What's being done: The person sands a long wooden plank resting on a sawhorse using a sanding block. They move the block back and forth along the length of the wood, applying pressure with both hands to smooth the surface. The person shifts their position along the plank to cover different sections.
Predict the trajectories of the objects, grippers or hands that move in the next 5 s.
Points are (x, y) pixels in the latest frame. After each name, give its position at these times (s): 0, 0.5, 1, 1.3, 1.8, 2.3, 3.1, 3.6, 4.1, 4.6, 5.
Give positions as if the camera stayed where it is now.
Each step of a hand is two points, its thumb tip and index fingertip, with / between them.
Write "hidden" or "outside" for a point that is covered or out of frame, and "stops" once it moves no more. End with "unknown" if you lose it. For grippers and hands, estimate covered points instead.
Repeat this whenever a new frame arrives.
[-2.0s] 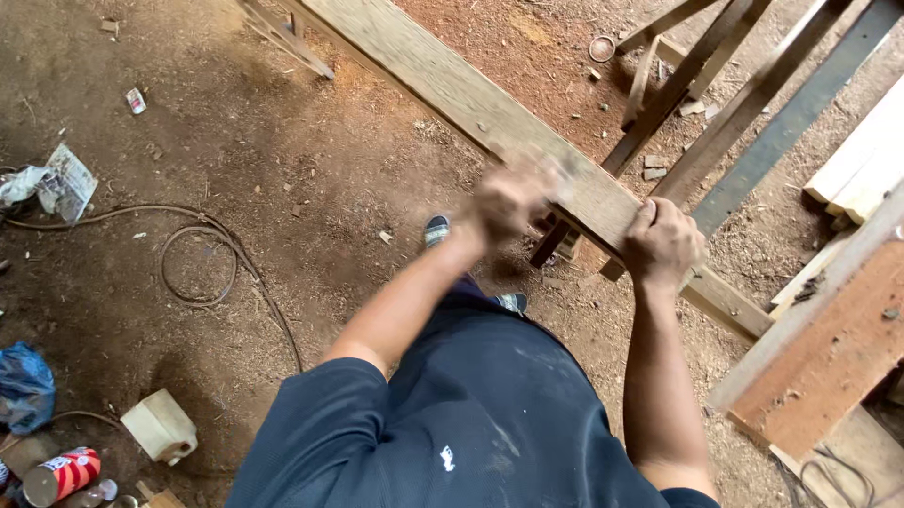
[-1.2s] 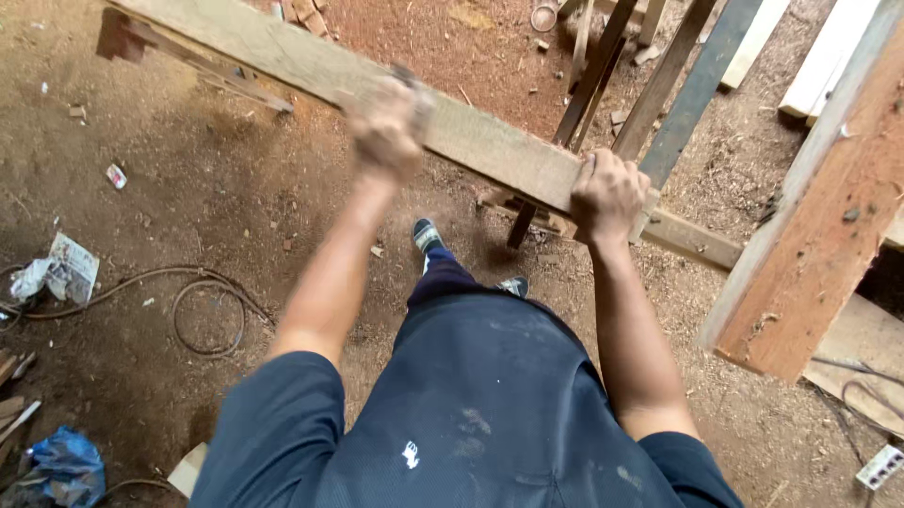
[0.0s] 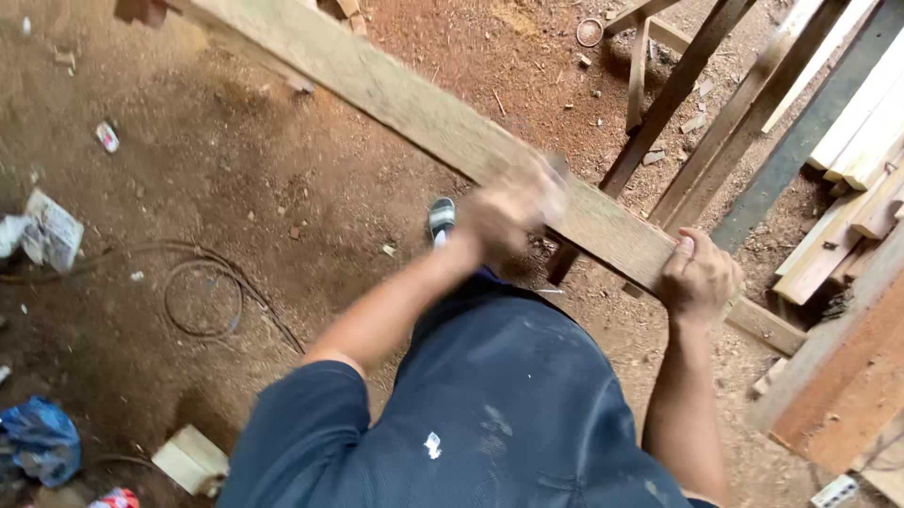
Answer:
folded dark sandpaper block: (548, 181) (506, 146) (523, 201) (533, 183) (569, 193) (626, 216) (651, 225) (544, 200) (590, 237) (614, 275) (612, 297)
left hand: (514, 177)/(531, 176) (482, 150)/(496, 149) (522, 204)/(537, 190) (537, 167)/(540, 163) (479, 197)/(529, 138) (473, 194)/(526, 136) (469, 190)/(522, 131) (474, 189)/(524, 128) (480, 207)/(539, 150) (498, 224)/(551, 170) (542, 288)/(603, 226)
right hand: (686, 235)/(684, 229) (585, 170)/(621, 147) (507, 204)/(543, 181) (525, 182)/(548, 174) (563, 199)/(564, 198) (621, 224)/(604, 226) (643, 231)/(619, 228) (539, 210)/(543, 207) (584, 240)/(586, 256) (619, 285)/(618, 283) (646, 306)/(637, 306)

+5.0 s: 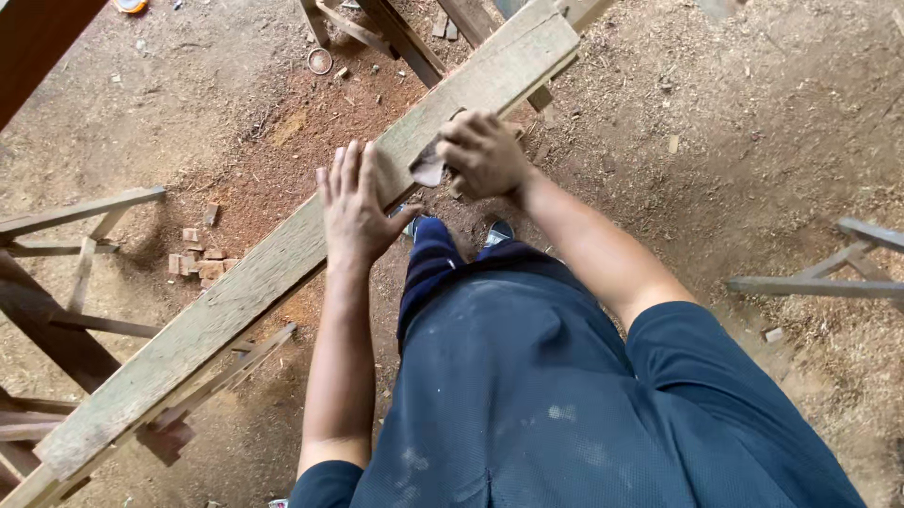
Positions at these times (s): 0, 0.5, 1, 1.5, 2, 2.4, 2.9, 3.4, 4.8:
folded dark sandpaper block: (436, 155) (461, 79) (507, 6) (409, 125) (478, 24) (487, 46) (522, 8) (532, 17) (466, 30)
left hand: (418, 218)/(360, 146) (429, 187)/(371, 128) (424, 185)/(369, 126) (437, 172)/(375, 105) (431, 181)/(370, 114) (427, 183)/(371, 117) (417, 197)/(367, 131) (416, 198)/(349, 124) (282, 212)/(255, 210)
right hand: (451, 125)/(456, 131) (471, 67)/(476, 85) (507, 28)/(496, 39) (457, 103)/(468, 119) (455, 36)/(470, 60) (466, 67)/(483, 89) (508, 41)/(497, 31) (545, 40)/(522, 31) (471, 40)/(462, 37)

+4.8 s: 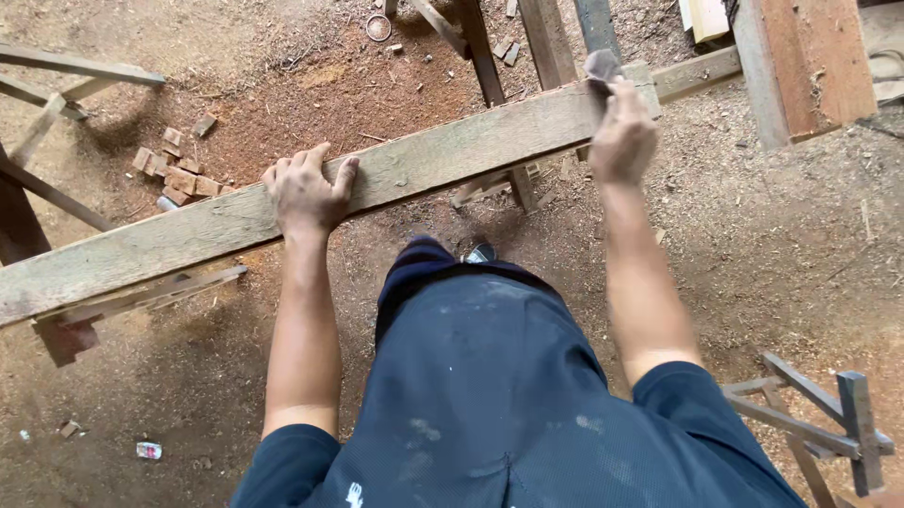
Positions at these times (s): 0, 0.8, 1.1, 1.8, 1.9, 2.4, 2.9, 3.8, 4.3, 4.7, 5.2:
folded dark sandpaper block: (603, 76) (357, 151) (526, 98) (370, 157) (440, 104) (511, 78) (358, 158) (369, 132) (470, 102) (461, 102) (457, 103)
left hand: (353, 159)/(323, 145) (364, 212)/(334, 129) (361, 210)/(332, 128) (362, 210)/(333, 127) (363, 209)/(335, 127) (362, 204)/(328, 123) (358, 204)/(326, 125) (360, 206)/(326, 123) (385, 176)/(374, 124) (387, 163)/(382, 132) (390, 158)/(380, 145)
right hand: (605, 86)/(594, 79) (386, 149)/(378, 147) (521, 125)/(512, 120) (440, 121)/(433, 134) (460, 111)/(454, 121) (526, 98)/(524, 97) (401, 165)/(387, 162) (405, 144)/(399, 135) (485, 116)/(484, 109) stops

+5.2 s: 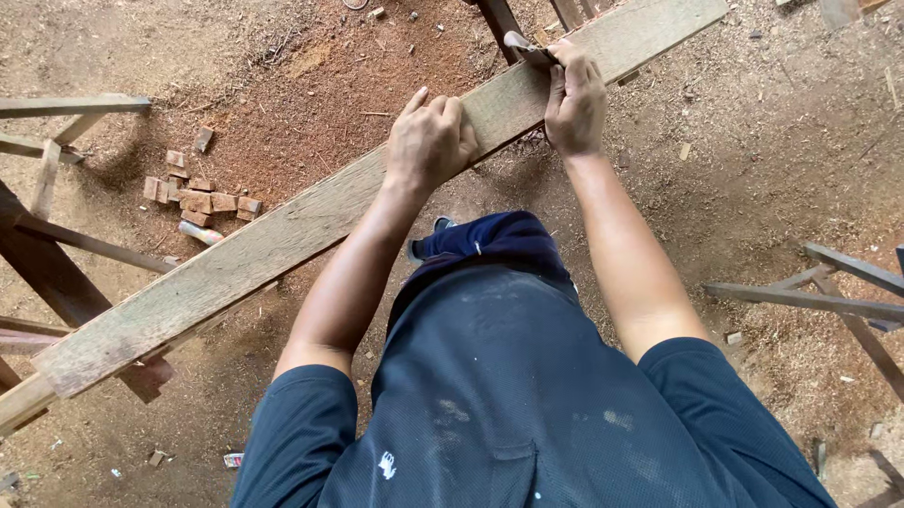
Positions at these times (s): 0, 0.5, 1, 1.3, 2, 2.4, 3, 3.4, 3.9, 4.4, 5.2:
folded dark sandpaper block: (531, 51) (531, 49) (528, 51) (431, 142) (592, 37) (574, 42) (499, 117) (504, 129) (609, 81) (559, 89) (592, 59)
left hand: (470, 128)/(456, 116) (470, 131)/(461, 94) (440, 114)/(447, 95) (354, 133)/(360, 147) (378, 136)/(374, 136) (457, 213)/(446, 151) (517, 163)/(500, 103) (553, 125)/(504, 84) (596, 82)/(599, 74) (569, 83)/(562, 82) (575, 68)/(585, 57)
right hand: (560, 63)/(555, 57) (562, 62)/(555, 57) (554, 61)/(550, 56) (466, 134)/(454, 141) (586, 75)/(563, 75) (578, 49)/(549, 67) (552, 112)/(544, 82) (614, 104)/(593, 45) (601, 46)/(575, 14) (601, 39)/(575, 5) (603, 28)/outside

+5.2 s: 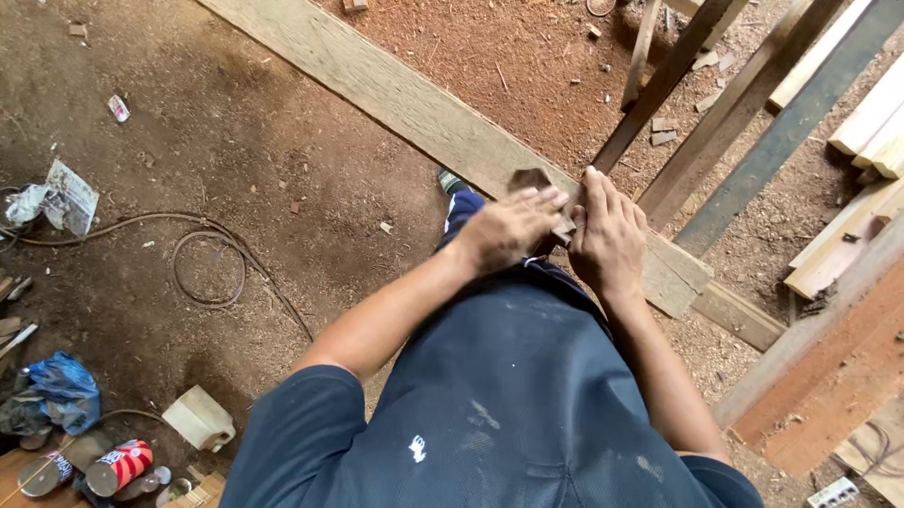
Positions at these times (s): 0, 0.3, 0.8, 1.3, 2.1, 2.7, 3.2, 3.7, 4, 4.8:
folded dark sandpaper block: (542, 202) (387, 70) (432, 115) (340, 88) (331, 59) outside outside outside (433, 97) outside
left hand: (525, 188)/(543, 196) (416, 85)/(438, 90) (462, 121)/(466, 126) (362, 81)/(366, 83) (321, 71)/(348, 78) outside outside (312, 3)/(330, 17) (425, 102)/(445, 112) (272, 2)/(291, 9)
right hand: (579, 203)/(594, 166) (585, 197)/(593, 180) (590, 195)/(597, 178) (567, 189)/(601, 160) (463, 190)/(500, 100) (469, 197)/(502, 105) (468, 188)/(509, 97) (473, 180)/(513, 92) (469, 183)/(508, 88) (478, 191)/(520, 98)

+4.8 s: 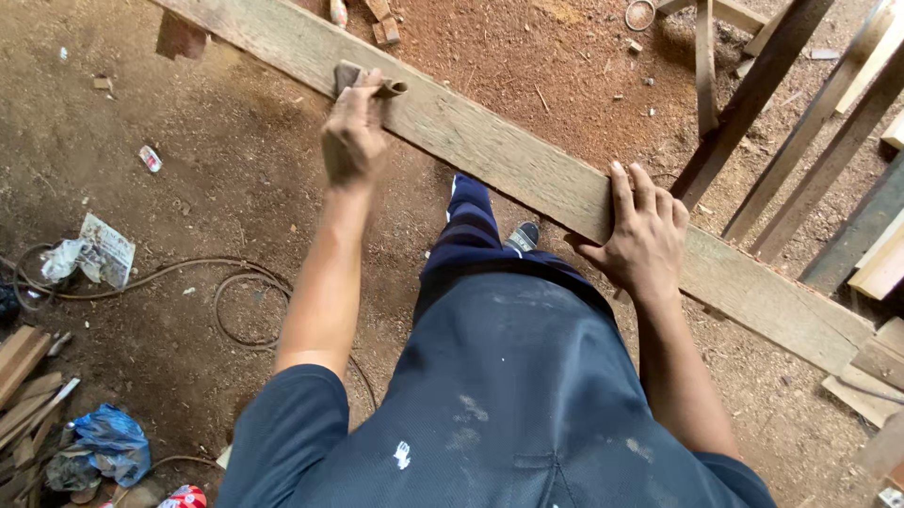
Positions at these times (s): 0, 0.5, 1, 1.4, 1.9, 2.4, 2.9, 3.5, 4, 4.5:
folded dark sandpaper block: (366, 83) (374, 90) (340, 56) (400, 91) (472, 138) (348, 109) (264, 46) outside (280, 4) hidden
left hand: (383, 94)/(392, 93) (385, 97)/(395, 89) (365, 71)/(361, 56) (401, 91)/(425, 96) (487, 165)/(502, 168) (345, 107)/(370, 102) (267, 54)/(298, 60) (263, 18)/(280, 14) (331, 47)/(341, 43) (369, 128)/(381, 109)
right hand: (571, 255)/(622, 165) (577, 254)/(629, 160) (581, 248)/(632, 157) (572, 240)/(633, 156) (567, 192)/(603, 140) (456, 146)/(483, 94) (461, 138)/(495, 98) (464, 138)/(500, 112) (523, 142)/(532, 140) (352, 113)/(407, 65)

